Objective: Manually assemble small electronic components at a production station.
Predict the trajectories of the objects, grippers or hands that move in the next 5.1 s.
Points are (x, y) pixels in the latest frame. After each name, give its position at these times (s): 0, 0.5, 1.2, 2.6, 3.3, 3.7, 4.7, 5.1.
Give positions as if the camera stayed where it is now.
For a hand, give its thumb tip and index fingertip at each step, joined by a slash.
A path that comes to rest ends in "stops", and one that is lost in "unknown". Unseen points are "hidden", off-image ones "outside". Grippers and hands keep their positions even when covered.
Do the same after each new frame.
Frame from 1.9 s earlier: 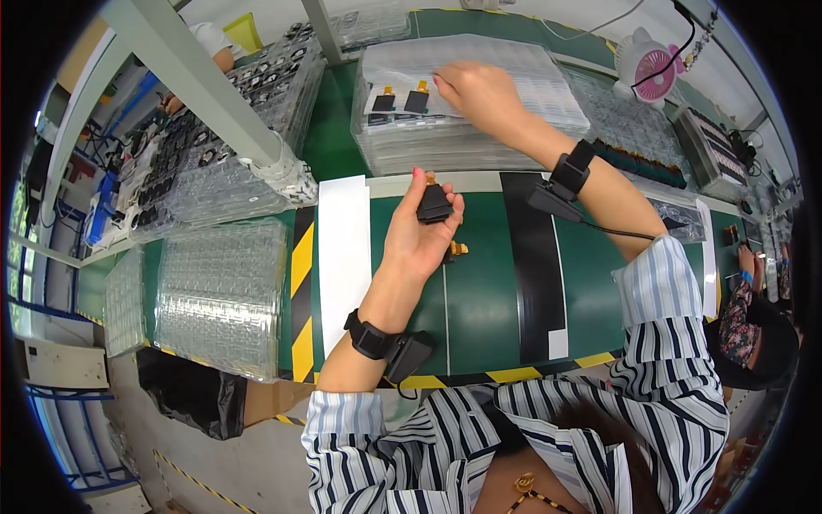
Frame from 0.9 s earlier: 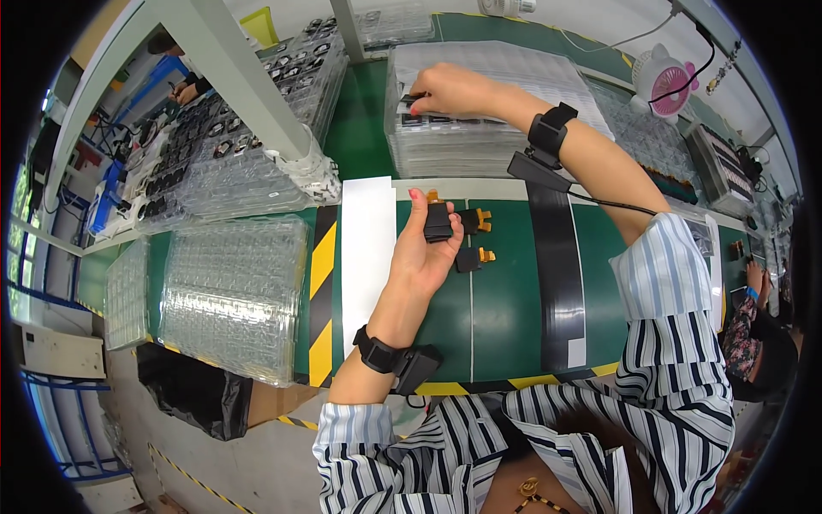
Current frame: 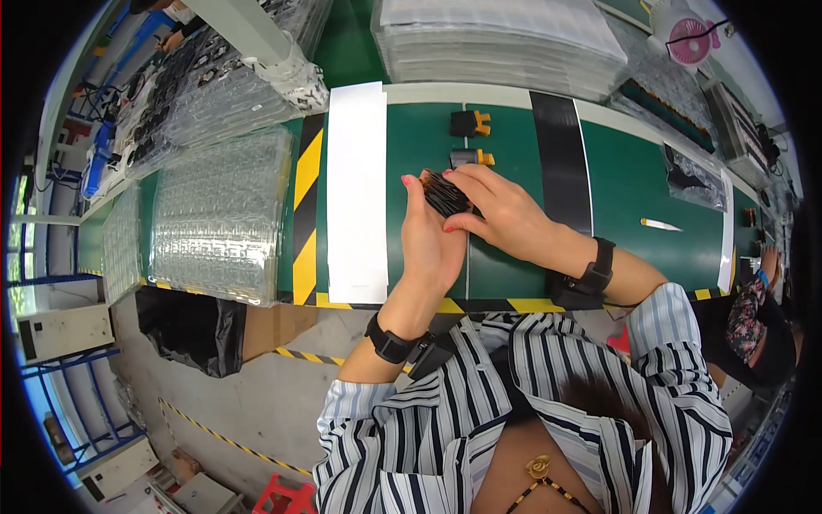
stack of black display modules with orange ribbons: (446, 195) (459, 214) (452, 221) (451, 218) (471, 243) (469, 243) (473, 226) (473, 222)
left hand: (406, 175)/(448, 166) (459, 234)/(433, 194) (450, 238)/(433, 171) (450, 236)/(426, 171) (456, 243)/(446, 189) (458, 235)/(477, 214) (467, 240)/(457, 177) (471, 241)/(446, 175)
right hand: (454, 225)/(452, 174) (471, 238)/(467, 190) (465, 238)/(453, 188) (472, 235)/(452, 196) (496, 244)/(440, 197) (491, 238)/(437, 202) (485, 241)/(465, 200) (490, 235)/(459, 192)

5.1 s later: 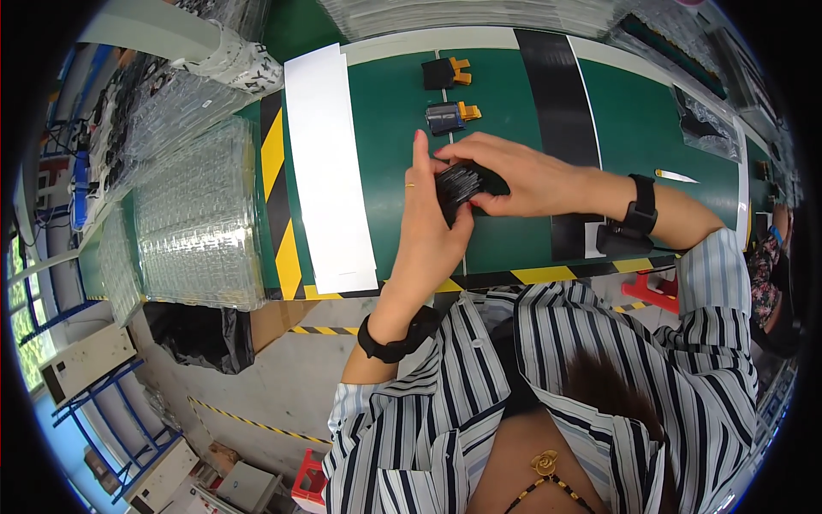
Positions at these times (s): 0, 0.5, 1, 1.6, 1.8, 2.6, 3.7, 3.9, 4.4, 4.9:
stack of black display modules with orange ribbons: (462, 186) (467, 188) (462, 185) (469, 193) (468, 197) (504, 183) (452, 179) (449, 187) (437, 174) (442, 166)
left hand: (463, 207)/(423, 136) (457, 223)/(453, 149) (468, 225)/(438, 140) (462, 222)/(415, 140) (475, 218)/(432, 143) (466, 205)/(507, 205) (432, 200)/(450, 183) (427, 205)/(441, 185) (432, 201)/(427, 172) (435, 189)/(431, 158)
right hand: (484, 199)/(442, 154) (492, 188)/(439, 155) (493, 197)/(442, 155) (497, 196)/(447, 168) (496, 200)/(448, 169) (509, 209)/(444, 169) (499, 170)/(475, 143) (493, 203)/(468, 157) (472, 203)/(451, 144) (461, 189)/(437, 131)

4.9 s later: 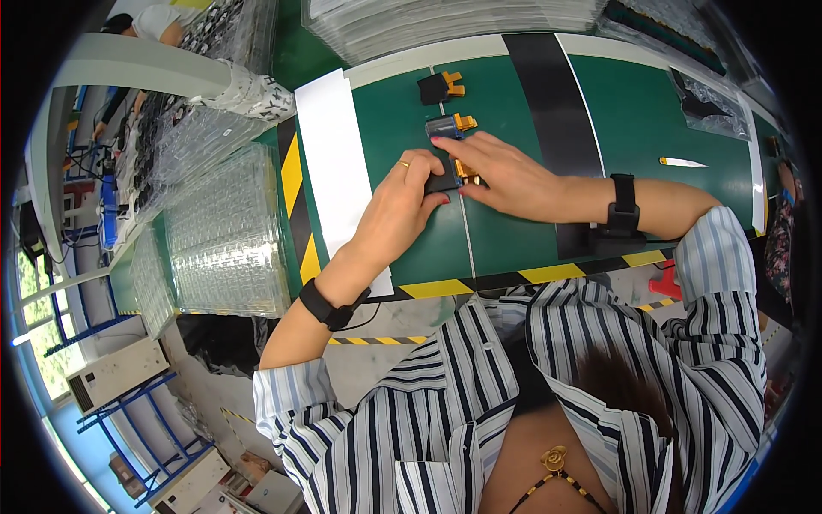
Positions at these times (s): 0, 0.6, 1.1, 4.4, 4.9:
clear plastic tray: hidden hidden outside hidden (190, 246)
left hand: (442, 198)/(433, 169) (440, 186)/(429, 156) (425, 182)/(412, 145) (215, 358)/(167, 343) (201, 324)/(185, 346)
right hand: (467, 195)/(438, 143) (467, 180)/(449, 146) (510, 86)/(495, 59) unknown

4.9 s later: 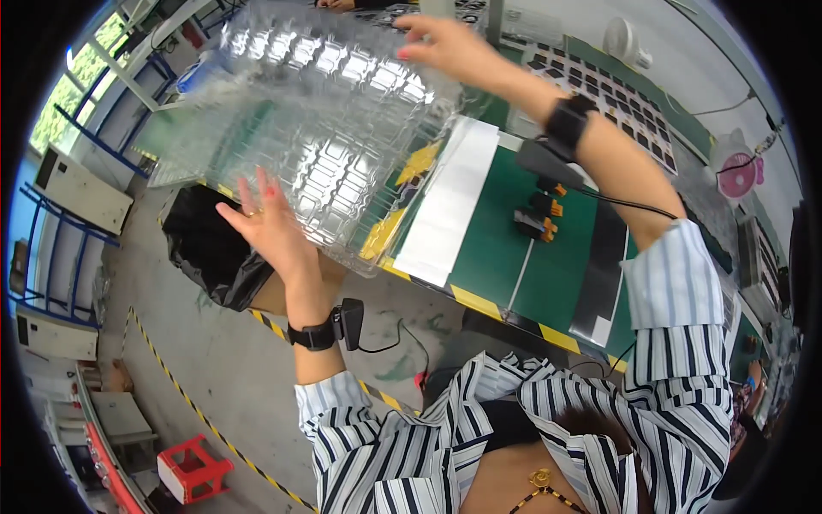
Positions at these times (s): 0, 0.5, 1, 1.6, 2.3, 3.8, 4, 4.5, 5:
clear plastic tray: (331, 128) (325, 166) (312, 148) stops
black display module with orange ribbon: hidden hidden hidden hidden (528, 74) (553, 55) (556, 58) (561, 62) (571, 67)
small bunch of black display modules: hidden hidden hidden hidden (544, 44) (620, 90) (629, 82) (645, 103) (659, 113)
left hand: (277, 185)/(225, 193) (284, 200)/(263, 193) (261, 198)/(234, 189) (526, 66)/(517, 62) (529, 76)/(512, 71) (550, 53)/(558, 58) (554, 57)/(562, 62) (560, 59)/(566, 65) (568, 63)/(573, 67)
right hand: (403, 54)/(399, 32) (404, 121)/(384, 114) (391, 142)/(371, 136) (555, 56)/(557, 52) (546, 43)/(544, 41) (616, 80)/(617, 81) (626, 79)/(627, 78) (644, 98)/(643, 98) (658, 108)/(656, 108)

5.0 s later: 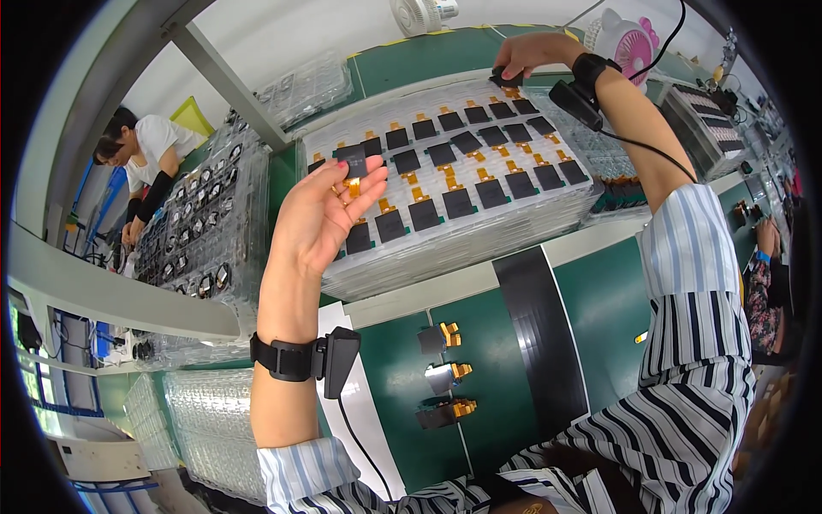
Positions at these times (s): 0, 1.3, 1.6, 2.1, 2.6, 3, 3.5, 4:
small bunch of black display modules: (507, 77) (598, 336) (594, 335) (594, 341) (596, 343) (564, 391) (418, 333) (407, 309)
left hand: (342, 163)/(354, 160) (586, 344)/(594, 317) (581, 348)/(591, 319) (578, 351)/(596, 316) (578, 354)/(592, 326) (572, 388)/(568, 371) (410, 339)/(415, 328) (401, 303)/(405, 295)
right hand: (503, 73)/(500, 72) (601, 344)/(605, 320) (599, 348)/(606, 320) (594, 354)/(600, 329) (595, 355)/(601, 329) (591, 378)/(584, 383) (444, 351)/(419, 317) (418, 330)/(420, 311)

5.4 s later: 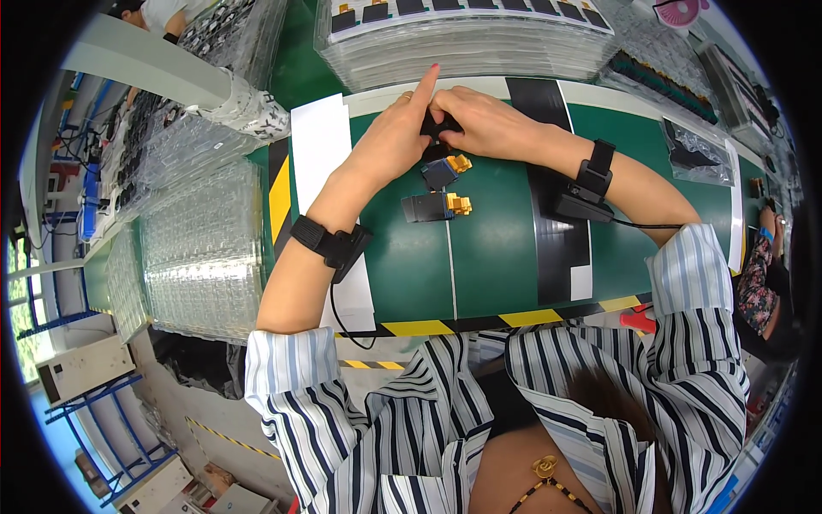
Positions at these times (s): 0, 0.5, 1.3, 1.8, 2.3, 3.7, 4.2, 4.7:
small bunch of black display modules: (437, 122) (435, 116) (440, 115) (441, 116) (440, 116) (434, 107) (432, 101) (439, 104)
left hand: (426, 141)/(438, 68) (425, 138)/(434, 67) (431, 132)/(439, 61) (433, 132)/(443, 60) (426, 135)/(445, 65) (430, 129)/(426, 55) (428, 121)/(421, 48) (334, 15)/(331, 7)
right hand: (447, 140)/(443, 119) (464, 144)/(458, 129) (473, 174)/(469, 166) (480, 118)/(467, 81) (459, 136)/(453, 103) (448, 124)/(430, 81) (446, 117)/(434, 88) outside

